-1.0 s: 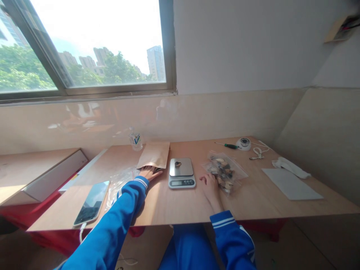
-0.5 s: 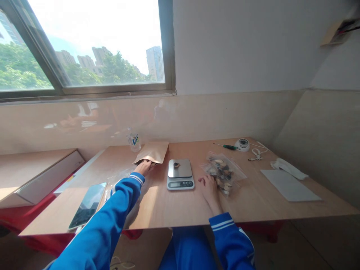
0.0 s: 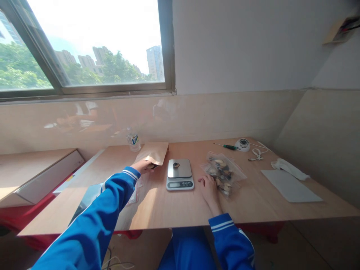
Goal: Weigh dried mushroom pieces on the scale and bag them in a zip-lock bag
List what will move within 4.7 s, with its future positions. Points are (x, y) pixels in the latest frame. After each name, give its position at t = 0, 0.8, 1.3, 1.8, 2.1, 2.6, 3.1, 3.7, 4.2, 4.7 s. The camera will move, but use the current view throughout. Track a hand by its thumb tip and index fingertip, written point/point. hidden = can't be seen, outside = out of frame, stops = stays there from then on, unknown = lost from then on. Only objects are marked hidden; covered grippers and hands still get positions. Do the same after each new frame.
bunch of dark dried mushroom pieces: hidden (150, 179) (180, 162) (182, 167) (181, 168) (183, 166) stops
left hand: (155, 170)/(156, 163) (154, 175)/(155, 177) (186, 165)/(185, 163) (180, 163)/(184, 161) (176, 163)/(180, 162) (181, 170)/(183, 164) (176, 167)/(181, 161) (173, 162)/(175, 159) (182, 164)/(188, 162) (179, 170)/(183, 166)

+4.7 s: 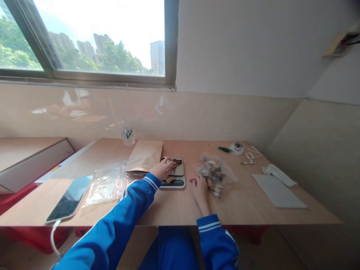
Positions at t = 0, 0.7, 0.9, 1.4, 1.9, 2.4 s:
tan dried mushroom slice: (170, 180) (170, 180) (170, 180) (168, 181) (168, 163) (168, 164)
left hand: (172, 168)/(176, 164) (166, 163)/(170, 161) (170, 178)/(171, 175) (169, 182)/(169, 181) (166, 164)/(167, 164) (138, 175)/(143, 175)

